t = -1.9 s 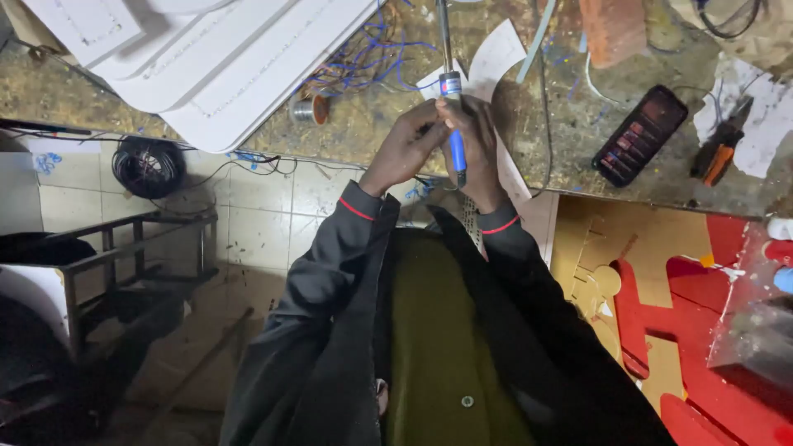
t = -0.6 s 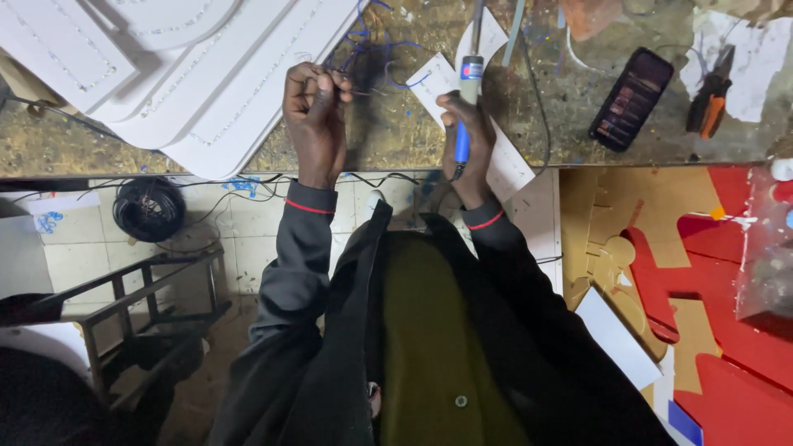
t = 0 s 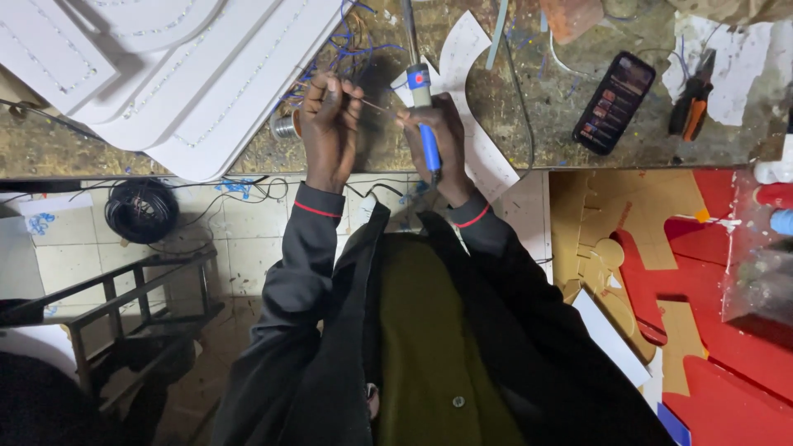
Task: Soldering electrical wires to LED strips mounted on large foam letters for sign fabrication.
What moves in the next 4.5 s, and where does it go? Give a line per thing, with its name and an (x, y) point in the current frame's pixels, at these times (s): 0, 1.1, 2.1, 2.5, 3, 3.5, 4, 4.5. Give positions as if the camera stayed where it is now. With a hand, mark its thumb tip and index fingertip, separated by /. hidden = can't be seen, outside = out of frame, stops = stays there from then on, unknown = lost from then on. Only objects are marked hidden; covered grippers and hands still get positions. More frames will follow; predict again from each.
blue-handled soldering iron: (420, 87) (441, 71) (493, 102) (491, 98) (487, 112) (480, 111) stops
short piece of solder wire: (372, 105) (392, 106) hidden hidden (416, 76) stops
left hand: (337, 84)/(335, 85) (377, 105)/(378, 105) (399, 99)/(396, 90) (413, 91)/(414, 90) (402, 86)/(406, 79) stops
right hand: (401, 123)/(408, 116) (412, 112)/(425, 105) (499, 127)/(506, 104) (508, 110)/(502, 94) (514, 121)/(499, 117) (502, 124)/(493, 116) stops

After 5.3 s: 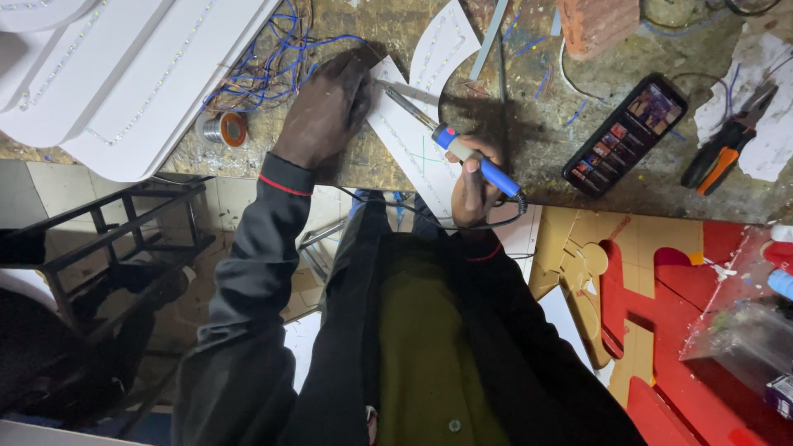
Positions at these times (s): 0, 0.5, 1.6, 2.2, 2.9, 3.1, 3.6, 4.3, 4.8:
blue-handled soldering iron: (450, 140) (454, 137) (456, 139) (459, 138) (471, 138) stops
short piece of solder wire: (375, 82) (373, 78) (379, 79) (380, 78) (344, 94) (329, 101) (324, 92) (350, 85) (372, 79)
left hand: (368, 92)/(364, 79) (373, 82)/(363, 80) (369, 84)/(369, 68) (364, 86)/(363, 79) (300, 89)/(295, 76) (291, 119)/(298, 114) (328, 129)/(332, 96) (143, 132)/(141, 144) (350, 80)/(359, 80)
right hand: (472, 165)/(467, 147) (480, 160)/(470, 151) (481, 164)/(474, 145) (486, 165)/(471, 150) (498, 161)/(490, 144) stops

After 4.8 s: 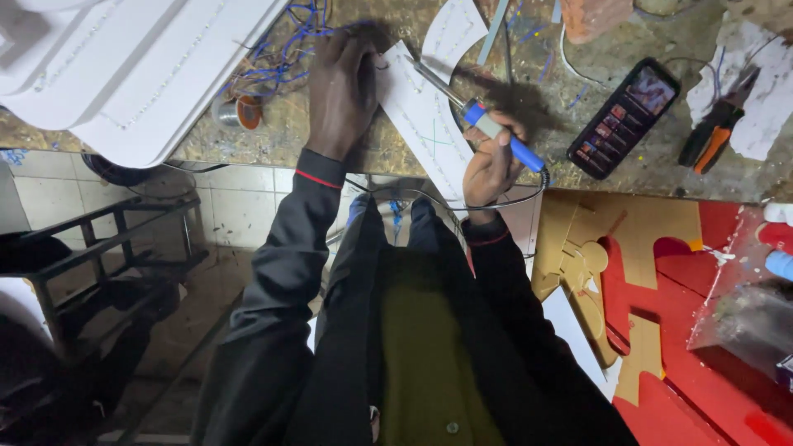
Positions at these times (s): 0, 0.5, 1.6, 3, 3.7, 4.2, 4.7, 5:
blue-handled soldering iron: (478, 118) (461, 115) (460, 112) (469, 111) (473, 112) (479, 108) (488, 104) (486, 96)
left hand: (366, 58)/(375, 58) (373, 65)/(375, 66) (373, 69)/(377, 68) (376, 75)/(383, 56) (373, 77)/(382, 65) (369, 75)/(383, 66) (380, 78)/(401, 37) (374, 67)/(398, 28)
right hand: (505, 133)/(496, 122) (483, 137)/(478, 121) (482, 135)/(475, 118) (497, 137)/(485, 117) (501, 137)/(489, 117) (508, 133)/(493, 113) (503, 135)/(503, 108) (493, 135)/(502, 97)

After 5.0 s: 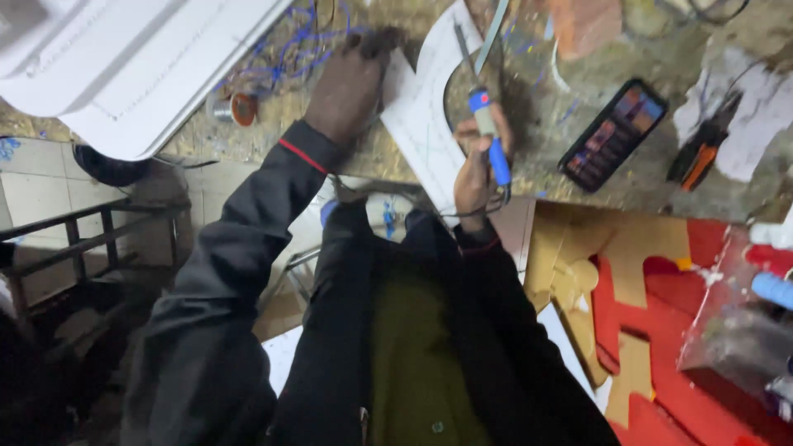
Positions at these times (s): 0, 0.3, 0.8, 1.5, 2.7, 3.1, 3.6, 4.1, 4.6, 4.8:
blue-handled soldering iron: (481, 105) (483, 106) (479, 105) (447, 124) (472, 93) (507, 61) (554, 58) (425, 25) (314, 35) (313, 53)
white foam letter r: (421, 114) (421, 114) (421, 114) (416, 110) outside outside outside outside stops
left hand: (373, 74)/(397, 38) (378, 81)/(389, 64) (369, 92)/(379, 67) (381, 150)/(383, 140) (373, 3)/(373, 20) (458, 56)/(462, 40) outside outside outside outside
right hand: (487, 143)/(497, 108) (484, 140)/(502, 107) (472, 140)/(488, 103) (392, 169)/(415, 144) (385, 130)/(423, 113) (432, 94)/(458, 86) (476, 89)/(505, 83) (367, 73)/(386, 54) (266, 78)/(272, 66) (265, 86)/(270, 77)

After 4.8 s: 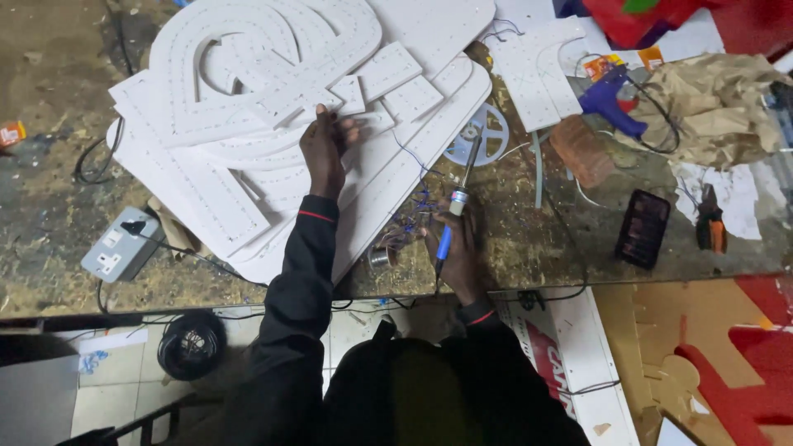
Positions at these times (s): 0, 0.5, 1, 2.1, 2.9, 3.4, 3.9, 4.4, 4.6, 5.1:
blue-handled soldering iron: (457, 202) (496, 204) (518, 226) (539, 237) (527, 225) (530, 221) (532, 235) (576, 227) (609, 243) (612, 243)
white foam letter t: (322, 74) (387, 107) (491, 188) (519, 212) (533, 212) (515, 214) (513, 219) (506, 218) stops
short piece of solder wire: (354, 128) hidden hidden hidden hidden (445, 209) (443, 208) (441, 207) (408, 207) (411, 207)
left hand: (318, 106)/(337, 118) (365, 148)/(370, 163) (437, 168)/(442, 188) (435, 203)/(442, 193) (447, 223)/(449, 210) (443, 213)/(442, 213) (453, 227)/(453, 227) (436, 209)/(435, 208) (442, 214)/(441, 214) (448, 215)/(446, 219)
right hand: (424, 227)/(432, 220) (453, 228)/(466, 221) (475, 260)/(494, 240) (512, 264)/(519, 251) (503, 257)/(511, 245) (502, 249)/(512, 235) (494, 263)/(510, 242) (547, 252)/(556, 240) (628, 275)/(625, 243) (654, 281)/(637, 241)

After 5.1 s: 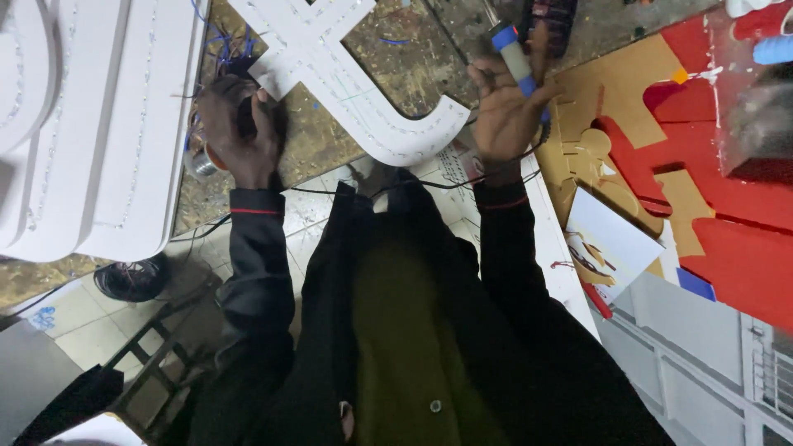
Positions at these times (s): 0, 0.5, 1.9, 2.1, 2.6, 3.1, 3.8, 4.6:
blue-handled soldering iron: (508, 45) (462, 40) (412, 58) (412, 56) (422, 52) (405, 56) stops
short piece of solder wire: (186, 97) (246, 84) hidden (310, 13) stops
left hand: (255, 89)/(258, 92) (240, 87)/(243, 88) (293, 37)/(302, 17) (299, 40)/(307, 14) (297, 28)/(304, 12) (303, 31)/(308, 18) (300, 34)/(300, 13) (293, 36)/(298, 17)
right hand: (558, 91)/(542, 30) (515, 76)/(477, 29) (439, 63)/(424, 50) (440, 61)/(427, 49) (450, 60)/(439, 45) (428, 64)/(426, 49) (426, 66)/(405, 76) (428, 63)/(417, 56)

